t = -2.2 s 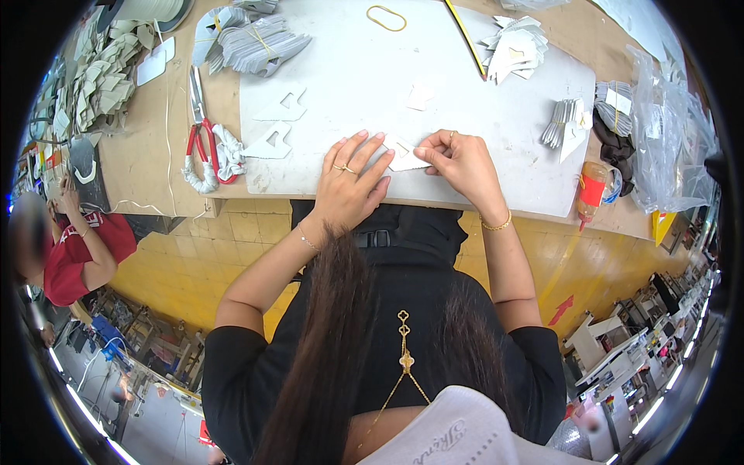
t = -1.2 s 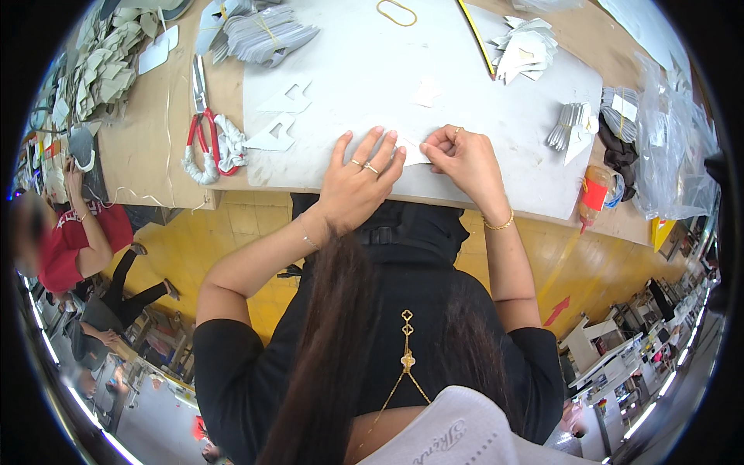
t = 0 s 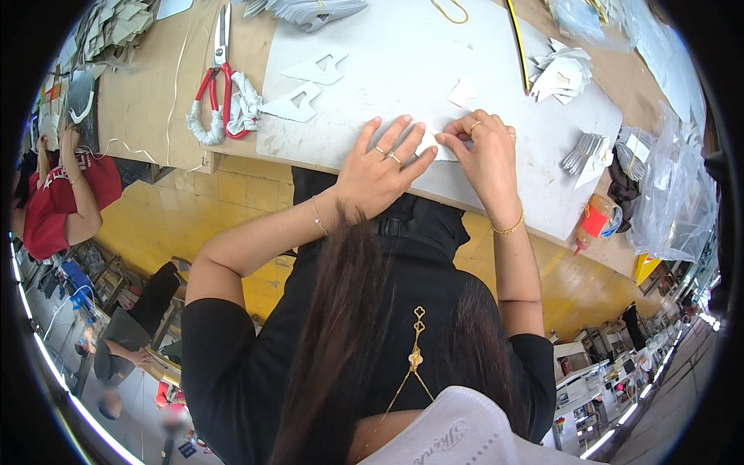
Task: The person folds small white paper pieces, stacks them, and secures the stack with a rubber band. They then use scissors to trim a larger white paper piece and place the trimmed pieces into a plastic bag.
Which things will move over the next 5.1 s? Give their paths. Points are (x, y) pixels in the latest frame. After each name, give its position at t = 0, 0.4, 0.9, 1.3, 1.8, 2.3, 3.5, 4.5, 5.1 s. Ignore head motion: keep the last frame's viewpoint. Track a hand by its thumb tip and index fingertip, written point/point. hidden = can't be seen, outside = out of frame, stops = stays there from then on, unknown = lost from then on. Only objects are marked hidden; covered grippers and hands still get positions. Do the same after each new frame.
white cut-out piece with triangular hole: (436, 148) (438, 143) (441, 142) (440, 140) (434, 138) (447, 141) (469, 175) stops
left hand: (403, 172)/(432, 150) (407, 168)/(432, 144) (414, 172)/(432, 146) (417, 170)/(431, 152) (417, 143)/(418, 112) (440, 130)/(443, 121) (469, 153)/(460, 156) (464, 160)/(449, 163) (457, 157)/(454, 145)
right hand: (443, 136)/(452, 137) (440, 128)/(450, 131) (440, 125)/(449, 127) (452, 148)/(445, 131) (464, 150)/(449, 126) (455, 146)/(457, 137) (484, 166)/(482, 161) (488, 161)/(486, 161) (491, 167)/(527, 126)

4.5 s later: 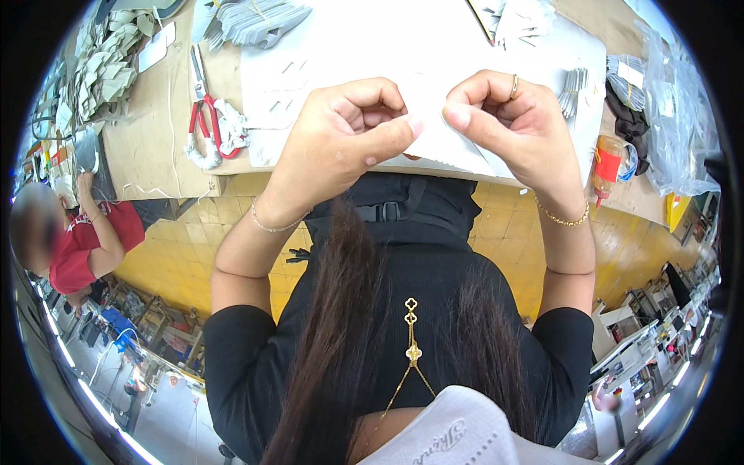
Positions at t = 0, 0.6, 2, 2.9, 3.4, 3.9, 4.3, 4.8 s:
white cut-out piece with triangular hole: (438, 134) (449, 140) (520, 13) stops
white cut-out piece with triangular hole: (285, 76) hidden (303, 69) (443, 59) (416, 87) (440, 83) (407, 89) (401, 88)
small white patch: hidden hidden (428, 55) (390, 81) (396, 75) (405, 83) stops
left hand: (422, 122)/(411, 130) (426, 125)/(424, 116) (314, 76)/(300, 55) (394, 121)/(390, 93) (383, 91)/(384, 63) (406, 97)/(403, 60) (383, 100)/(374, 70) (394, 111)/(385, 89)
right hand: (446, 115)/(449, 118) (467, 126)/(492, 75) (392, 84)/(392, 69) (467, 78)/(475, 59) (439, 82)/(442, 84) (461, 80)/(462, 82) (429, 90)/(431, 94) (421, 92)/(425, 97)

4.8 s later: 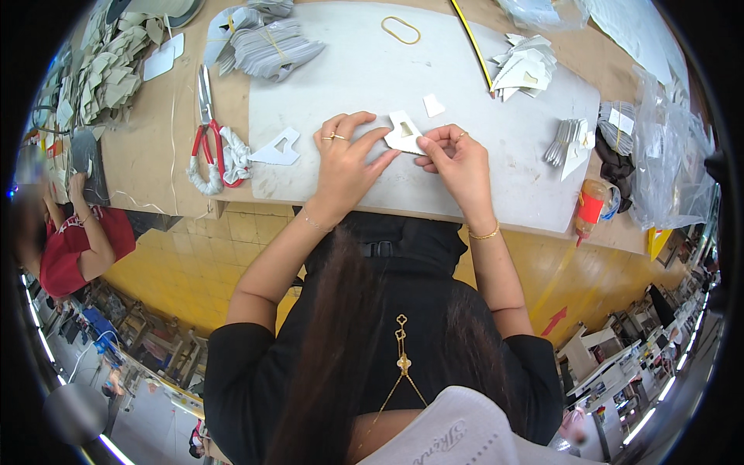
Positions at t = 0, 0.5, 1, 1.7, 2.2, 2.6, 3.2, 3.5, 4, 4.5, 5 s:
white cut-out piece with triangular hole: (403, 135) (403, 134) (403, 134) (404, 134) (405, 132) (407, 129) (407, 124) (406, 123) (407, 132) (419, 138) (430, 165)
small white patch: (403, 128) (403, 128) (403, 128) (403, 128) (403, 128) hidden hidden hidden (406, 126) (418, 129) hidden
left hand: (393, 154)/(387, 132) (388, 153)/(388, 130) (389, 154)/(388, 130) (389, 153)/(390, 130) (391, 157)/(395, 129) (401, 170)/(406, 139) (402, 172)/(407, 139) (402, 172)/(407, 140) (395, 133)/(396, 111) (397, 124)/(395, 116) (409, 146)/(412, 152)
right hand: (421, 137)/(424, 141) (420, 139)/(425, 146) (421, 140)/(424, 146) (421, 138)/(426, 145) (420, 138)/(425, 145) (425, 140)/(430, 132) (426, 158)/(416, 126) (426, 155)/(416, 122) (433, 145)/(421, 116) (419, 147)/(424, 125) (429, 162)/(423, 156)

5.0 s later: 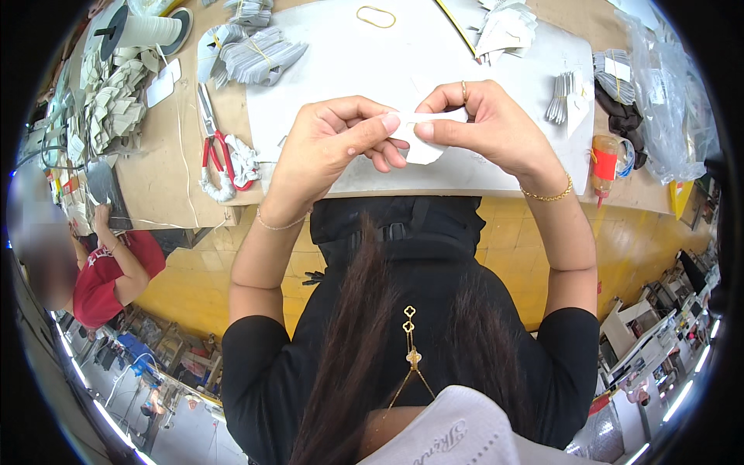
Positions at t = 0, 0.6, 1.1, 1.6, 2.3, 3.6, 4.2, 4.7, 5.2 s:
white cut-out piece with triangular hole: (421, 134) (415, 133) (405, 119) (413, 120) (397, 121) (398, 138) (405, 143) (422, 148) (506, 35)
left hand: (394, 118)/(401, 125) (386, 116)/(388, 119) (391, 124)/(396, 118) (416, 141)/(415, 127) (417, 138)/(414, 125) (413, 123)/(417, 121) (408, 123)/(405, 139) (414, 143)/(405, 140) (295, 132)/(277, 106)
right hand: (417, 129)/(414, 128) (430, 128)/(425, 74) (433, 122)/(465, 55) (438, 142)/(489, 65) (436, 151)/(487, 64) (447, 137)/(459, 71) (440, 132)/(442, 138) (439, 142)/(443, 138) (511, 44)/(532, 36)

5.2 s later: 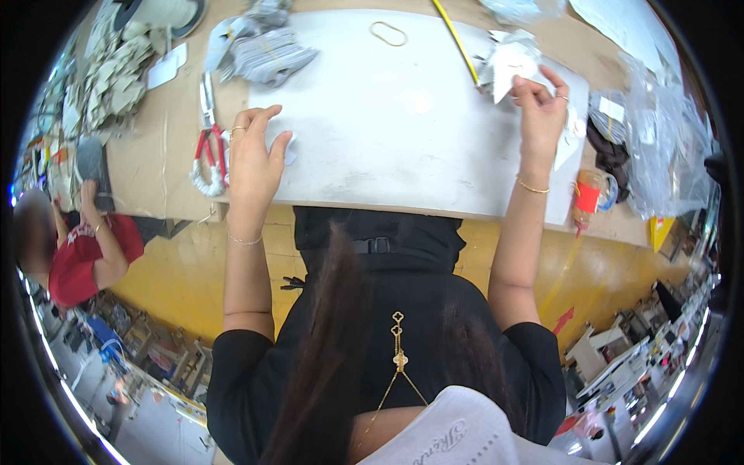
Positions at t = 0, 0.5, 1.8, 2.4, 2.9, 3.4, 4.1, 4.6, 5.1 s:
white cut-out piece with triangular hole: (287, 150) (284, 153) (415, 133) (414, 140) (407, 150) (413, 157) stops
left hand: (293, 136)/(278, 108) (282, 165)/(272, 142) (383, 149)/(371, 116) (397, 159)/(390, 128) (386, 145)/(391, 127) (371, 150)/(386, 165) (373, 157)/(372, 164) (371, 161)/(367, 173) (378, 169)/(370, 175)
right hand: (513, 76)/(535, 70) (455, 97)/(466, 79) (430, 137)/(435, 130) (432, 147)/(438, 128) (438, 155)/(444, 145) (435, 175)/(443, 177) (456, 192)/(476, 198) (464, 182)/(492, 174) (452, 168)/(470, 154)

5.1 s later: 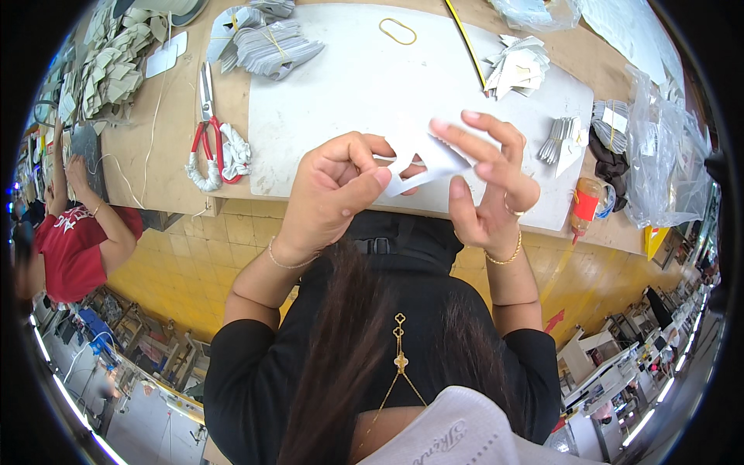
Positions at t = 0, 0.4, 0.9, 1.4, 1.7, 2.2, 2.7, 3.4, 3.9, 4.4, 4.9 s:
white cut-out piece with triangular hole: (421, 164) (416, 167) (423, 171) (425, 167) (423, 165) (412, 132) (407, 132) (407, 132) (425, 149) (425, 152) (418, 144)
left hand: (385, 172)/(376, 178) (390, 174)/(378, 181) (395, 180)/(383, 190) (386, 167)/(376, 177) (382, 160)/(378, 171) (391, 155)/(381, 127) (397, 151)/(389, 127) (398, 152)/(390, 127) (400, 172)/(394, 141) stops
right hand: (459, 174)/(480, 162) (459, 193)/(472, 198) (467, 172)/(486, 160) (476, 182)/(508, 169) (440, 179)/(457, 176) (427, 134)/(431, 139) (422, 136)/(430, 142) (422, 138)/(429, 143) (460, 138)/(474, 107) (478, 135)/(480, 103) (440, 148)/(491, 103)

